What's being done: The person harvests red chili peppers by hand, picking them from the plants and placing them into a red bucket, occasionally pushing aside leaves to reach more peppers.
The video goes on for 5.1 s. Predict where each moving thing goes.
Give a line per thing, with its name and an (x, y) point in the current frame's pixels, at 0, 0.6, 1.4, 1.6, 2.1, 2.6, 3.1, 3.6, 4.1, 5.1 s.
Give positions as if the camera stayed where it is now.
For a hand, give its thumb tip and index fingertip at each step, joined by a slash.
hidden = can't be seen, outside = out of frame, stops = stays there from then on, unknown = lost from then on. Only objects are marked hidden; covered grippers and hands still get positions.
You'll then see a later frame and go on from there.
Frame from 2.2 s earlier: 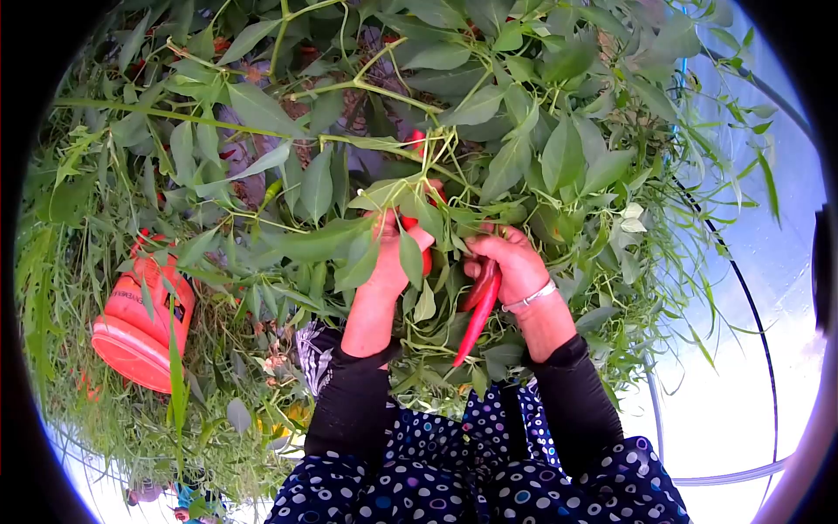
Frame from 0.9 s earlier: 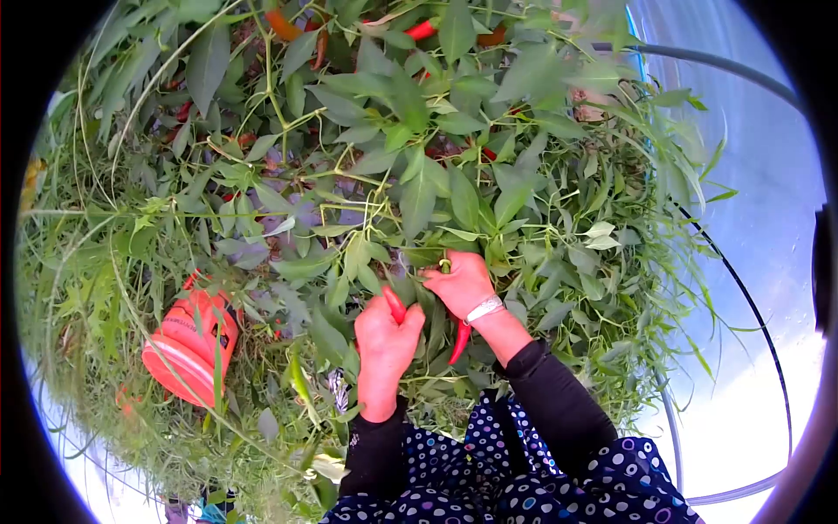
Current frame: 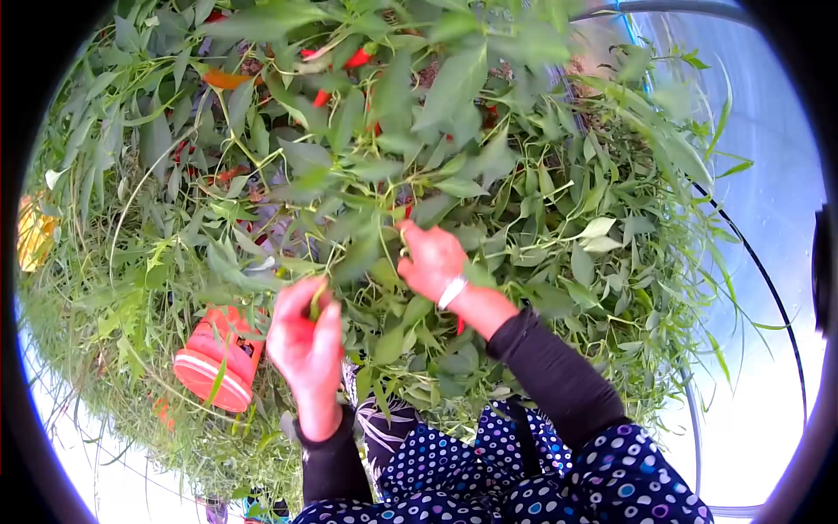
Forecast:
bunch of red chili peppers: (461, 322) (494, 302) (528, 191) (545, 188) (571, 246) (565, 274) (527, 224) (519, 167) (624, 198) (555, 135)
bunch of red chili peppers: (339, 283) (313, 259) (336, 296) (337, 293) (337, 286) (387, 267) (382, 260) stops
left hand: (333, 304)/(319, 283) (384, 240)/(399, 208) (399, 282)/(401, 251) (402, 279)/(404, 250) (398, 272)/(404, 245) (407, 265)/(404, 233) (398, 254)/(391, 250) (398, 254)/(389, 249) (398, 254)/(391, 244) (391, 261)/(385, 245)
right hand: (405, 256)/(403, 223) (493, 231)/(478, 201) (505, 140)/(500, 139) (486, 141)/(488, 134) (515, 198)/(524, 194) (518, 241)/(516, 227) (493, 160)/(488, 157) (514, 112)/(512, 106) (633, 153)/(634, 142) (527, 79)/(525, 77)

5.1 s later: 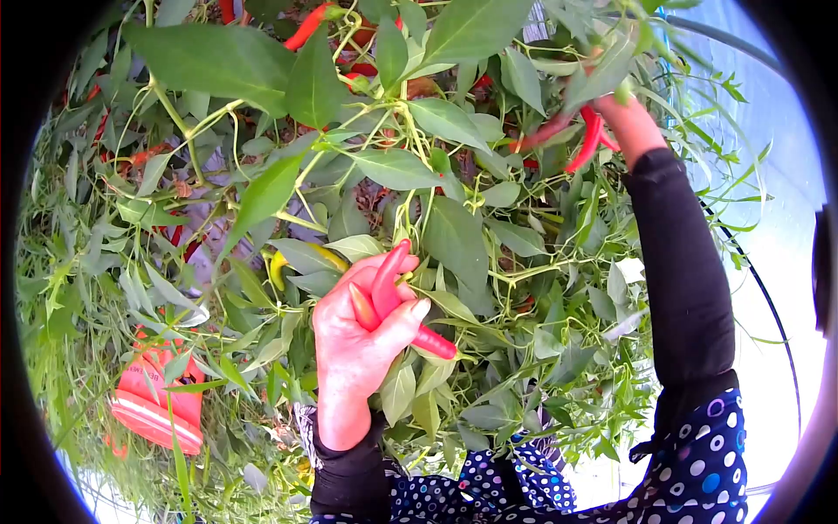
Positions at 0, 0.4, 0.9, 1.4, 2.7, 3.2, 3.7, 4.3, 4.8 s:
bunch of red chili peppers: (584, 136) (555, 123) (527, 135) (604, 174) outside (249, 521) (139, 433) hidden hidden
bunch of red chili peppers: (390, 301) (391, 303) (393, 302) (394, 303) outside (206, 506) (148, 444) hidden hidden
curved red chili pepper: hidden hidden hidden hidden hidden hidden hidden (392, 16) (417, 12)
leafy chili plant branch: hidden hidden hidden hidden hidden hidden hidden (145, 358) (345, 196)
left hand: (420, 306)/(408, 279) (419, 310)/(408, 285) (424, 306)/(412, 283) (424, 307)/(410, 291) outside outside/(177, 501) (162, 491)/(171, 468) (278, 499)/(206, 469) (411, 333)/(407, 318)
right hand: (572, 69)/(566, 65) (512, 69)/(503, 55) (510, 87)/(495, 71) (574, 93)/(567, 73) outside outside/(143, 521) (184, 512)/(158, 489) (494, 59)/(492, 28) (475, 68)/(461, 37)

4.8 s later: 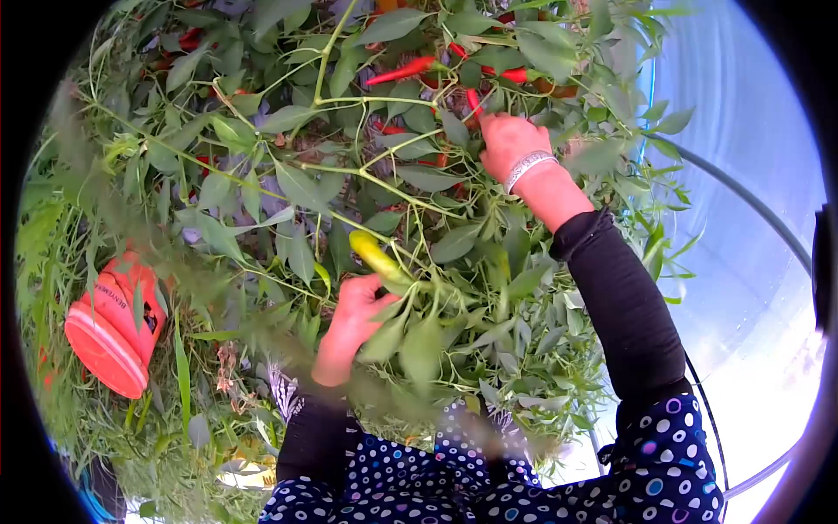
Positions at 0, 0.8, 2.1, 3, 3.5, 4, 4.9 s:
curved red chili pepper: (474, 105) (466, 150) (361, 259) (365, 255) (367, 254) (367, 253) (371, 259)
leafy chili plant branch: (399, 194) (395, 196) (388, 186) (388, 186) (388, 186) (388, 186) (356, 212)
left hand: (404, 296)/(401, 287) (387, 269)/(386, 255) (391, 288)/(399, 277) (392, 285)/(401, 274) (393, 284)/(403, 274) (391, 283)/(400, 268) (406, 283)/(389, 238)
right hand: (491, 147)/(490, 127) (518, 196)/(511, 173) (491, 208)/(488, 190) (532, 204)/(527, 201) (501, 202)/(490, 188) (511, 287)/(509, 273) (466, 382)/(464, 364)

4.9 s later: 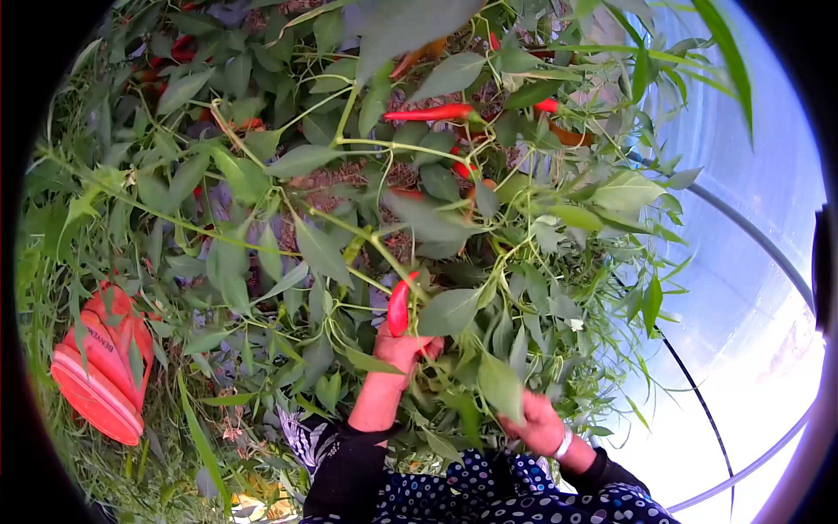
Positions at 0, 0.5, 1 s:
curved red chili pepper: (398, 305) (401, 303) (340, 296)
leafy chili plant branch: (397, 265) (415, 257) (397, 224)
left hand: (436, 328)/(411, 280) (431, 324)/(431, 313) (372, 311)/(369, 267)
right hand: (500, 418)/(495, 402) (488, 169)/(477, 143) (437, 311)/(427, 262)

